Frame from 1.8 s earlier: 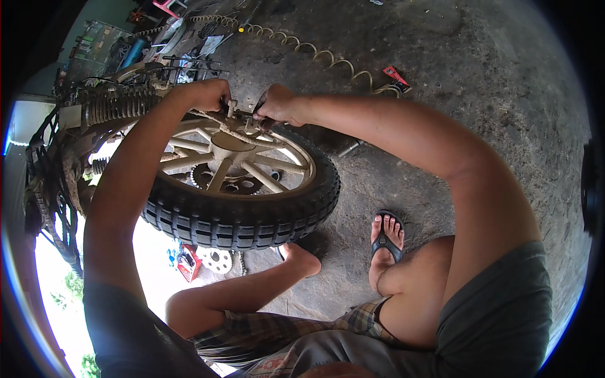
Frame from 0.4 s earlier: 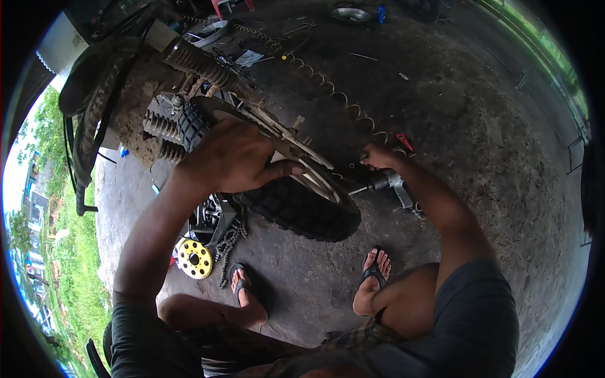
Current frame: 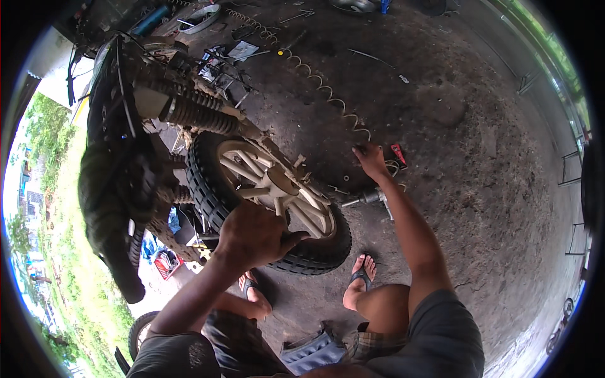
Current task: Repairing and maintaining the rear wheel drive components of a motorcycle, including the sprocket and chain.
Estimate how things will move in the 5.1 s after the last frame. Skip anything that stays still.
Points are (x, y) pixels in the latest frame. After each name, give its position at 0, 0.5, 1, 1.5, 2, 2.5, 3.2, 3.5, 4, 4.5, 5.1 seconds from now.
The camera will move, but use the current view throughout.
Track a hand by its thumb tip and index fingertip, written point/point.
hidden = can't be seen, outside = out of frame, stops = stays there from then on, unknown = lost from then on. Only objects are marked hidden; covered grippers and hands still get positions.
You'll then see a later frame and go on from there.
silver combination wrench: (383, 62) (383, 62) (383, 62) (383, 62) (383, 62) (383, 62) (383, 62) (383, 62) (383, 62) (383, 67) (406, 46)
left hand: (292, 238)/(272, 235) (303, 251)/(307, 243) (335, 170)/(326, 170) (325, 143)/(325, 153) outside outside outside outside outside (421, 20)/(417, 21) (438, 26)/(435, 28)
right hand: (354, 151)/(356, 149) (451, 254)/(445, 261) (511, 277)/(507, 279) (528, 131)/(524, 135) outside outside outside outside (361, 5)/(362, 6) (389, 73)/(392, 72) (409, 46)/(411, 45)

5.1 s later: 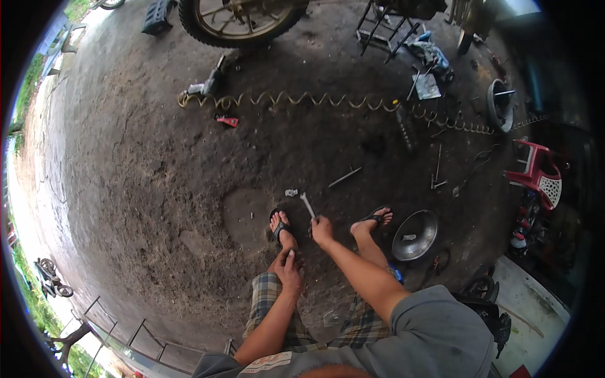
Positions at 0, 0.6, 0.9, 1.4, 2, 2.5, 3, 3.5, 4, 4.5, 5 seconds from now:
blue plastic oil bottle: (396, 276) (396, 276) (396, 276) (396, 276) (396, 276) (396, 276) (396, 276) (396, 276) (393, 275) (388, 290) (280, 377)
silver combination wrench: (308, 206) (129, 263) hidden hidden hidden hidden (401, 231) (409, 289) hidden hidden hidden
left hand: (293, 255)/(295, 250) (153, 266)/(153, 260) (121, 224)/(130, 225) (81, 128)/(85, 134) (104, 41)/(105, 48) (189, 71)/(197, 69) (381, 231)/(376, 225) (402, 288)/(404, 279) (395, 273)/(396, 268) (382, 289)/(387, 287) outside/(292, 375)
right hand: (312, 218)/(312, 224) (138, 253)/(140, 241) (132, 156)/(142, 149) (153, 74)/(166, 75) (159, 272)/(160, 273) (214, 307)/(216, 307) (258, 350)/(256, 344) (289, 356)/(285, 351) (311, 353)/(308, 349) (304, 343)/(300, 336) (259, 360)/(254, 366)

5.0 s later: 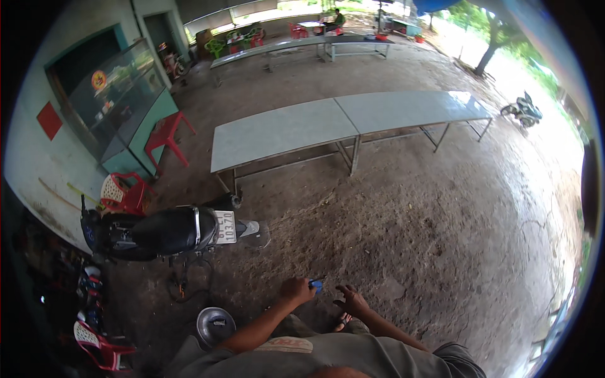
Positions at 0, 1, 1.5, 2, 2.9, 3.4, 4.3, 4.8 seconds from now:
blue plastic oil bottle: (316, 284) (486, 329) outside outside outside outside outside outside
silver combination wrench: hidden (504, 293) (501, 304) (508, 355) hidden outside outside outside
left hand: (314, 290)/(305, 288) (504, 295)/(499, 291) (499, 306)/(495, 303) (507, 357)/(505, 353) unknown
right hand: (336, 303)/(339, 287) (480, 328)/(484, 336) outside outside outside outside outside outside

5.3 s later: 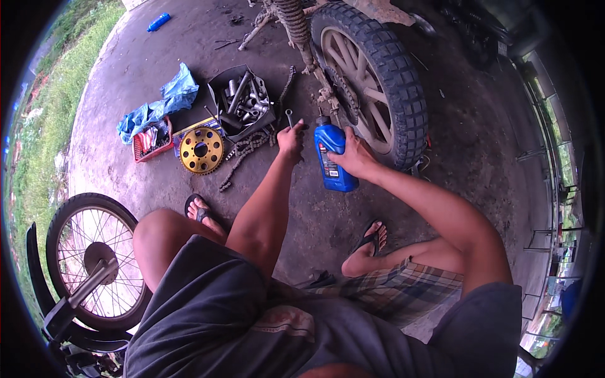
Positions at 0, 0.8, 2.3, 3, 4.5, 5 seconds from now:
blue plastic oil bottle: (335, 156) (353, 154) (328, 177) (278, 181) (288, 191) (288, 191)
silver combination wrench: (290, 121) (295, 134) (260, 145) (277, 85) (317, 105) (315, 110)
left hand: (302, 121)/(303, 130) (307, 134)/(310, 137) (258, 140)/(260, 144) (285, 85)/(281, 95) (326, 109)/(325, 105) (324, 112)/(323, 108)
right hand: (329, 153)/(346, 131) (349, 136)/(364, 120) (325, 165)/(341, 150) (279, 190)/(292, 169) (329, 114)/(323, 110) (331, 109)/(321, 104)

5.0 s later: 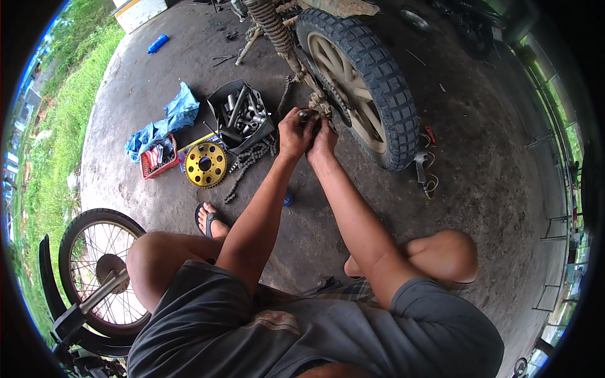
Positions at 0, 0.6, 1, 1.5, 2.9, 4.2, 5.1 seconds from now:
silver combination wrench: (308, 116) (305, 119) (309, 127) (313, 134) (350, 128) (338, 131) (345, 123)
left hand: (315, 116)/(314, 113) (312, 117)/(310, 115) (300, 114)/(295, 117) (297, 151)/(280, 149) (333, 159)/(335, 159) (344, 138)/(359, 138) (300, 142)/(305, 137)
right hand: (325, 114)/(315, 110) (322, 113)/(311, 112) (311, 113)/(303, 117) (306, 132)/(312, 138) (370, 128)/(376, 130) (352, 135)/(352, 129) (356, 120)/(355, 125)

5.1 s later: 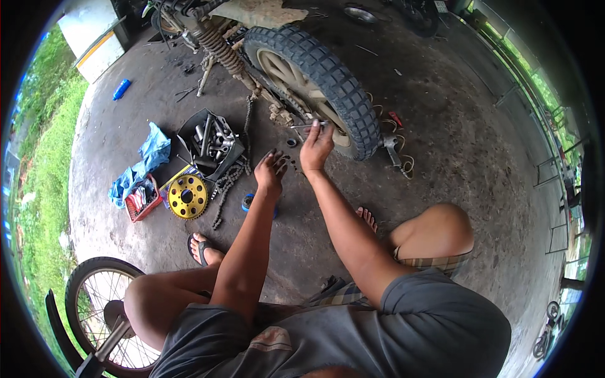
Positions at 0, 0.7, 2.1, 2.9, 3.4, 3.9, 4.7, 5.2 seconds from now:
blue plastic oil bottle: (250, 203) (250, 203) (250, 203) (292, 196) (395, 191) (413, 190) (394, 191) (394, 191)
silver combination wrench: (306, 126) (303, 123) (290, 143) (315, 195) (299, 210) (291, 187) (309, 119) (307, 122)
left hand: (271, 155)/(274, 149) (297, 144)/(296, 135) (250, 184)/(239, 181) (288, 175)/(284, 171) (396, 174)/(392, 167) (412, 185)/(410, 179) (258, 115)/(260, 119) (294, 149)/(295, 144)
right hand: (316, 121)/(316, 126) (310, 120)/(312, 124) (283, 162)/(284, 160) (308, 212)/(306, 212) (288, 209)/(285, 206) (291, 190)/(291, 185) (317, 110)/(316, 116) (314, 113)/(313, 120)

